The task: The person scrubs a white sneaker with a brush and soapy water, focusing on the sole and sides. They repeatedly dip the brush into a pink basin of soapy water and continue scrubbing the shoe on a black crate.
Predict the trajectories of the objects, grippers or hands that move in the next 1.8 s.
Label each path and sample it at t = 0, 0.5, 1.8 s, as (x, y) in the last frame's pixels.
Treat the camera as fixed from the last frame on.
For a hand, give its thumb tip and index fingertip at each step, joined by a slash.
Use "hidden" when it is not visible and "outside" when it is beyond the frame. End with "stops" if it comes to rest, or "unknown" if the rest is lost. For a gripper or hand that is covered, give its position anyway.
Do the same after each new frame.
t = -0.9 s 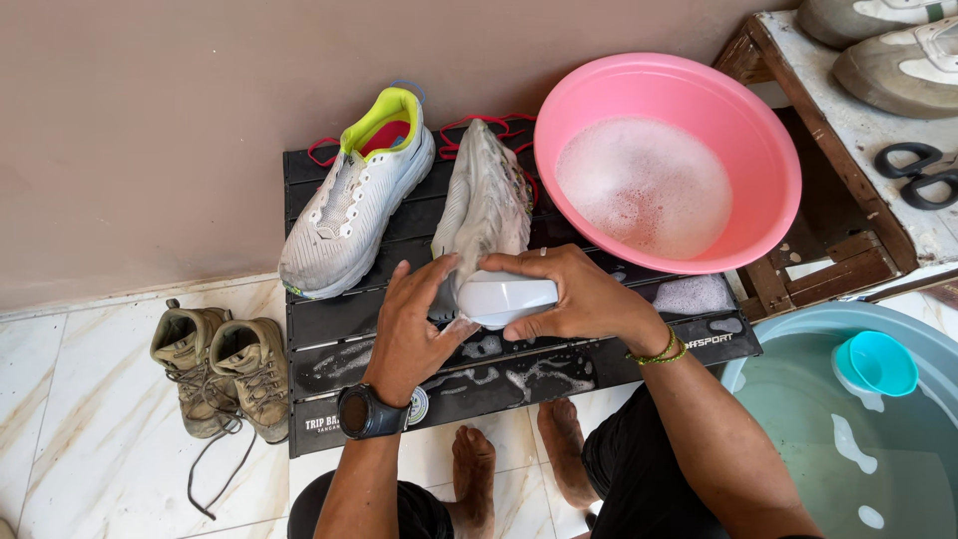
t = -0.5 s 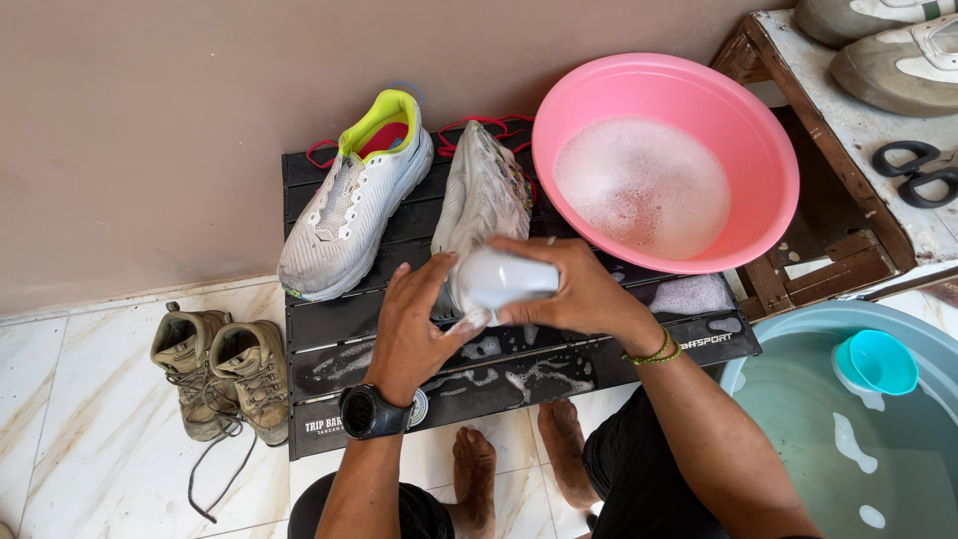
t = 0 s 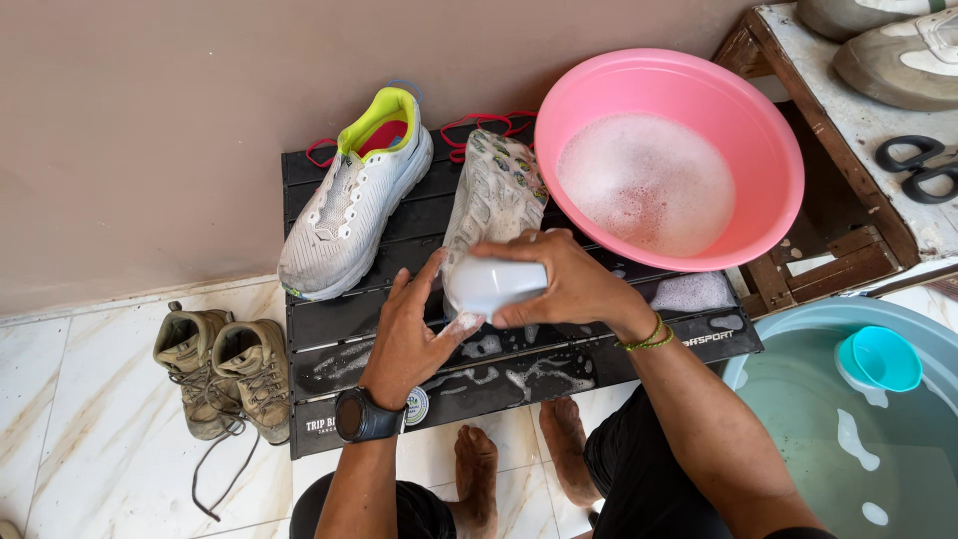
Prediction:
white scrub brush: (497, 283) (493, 259) (496, 262)
right hand: (500, 325)/(474, 246) (491, 306)/(468, 232) (497, 304)/(481, 232)

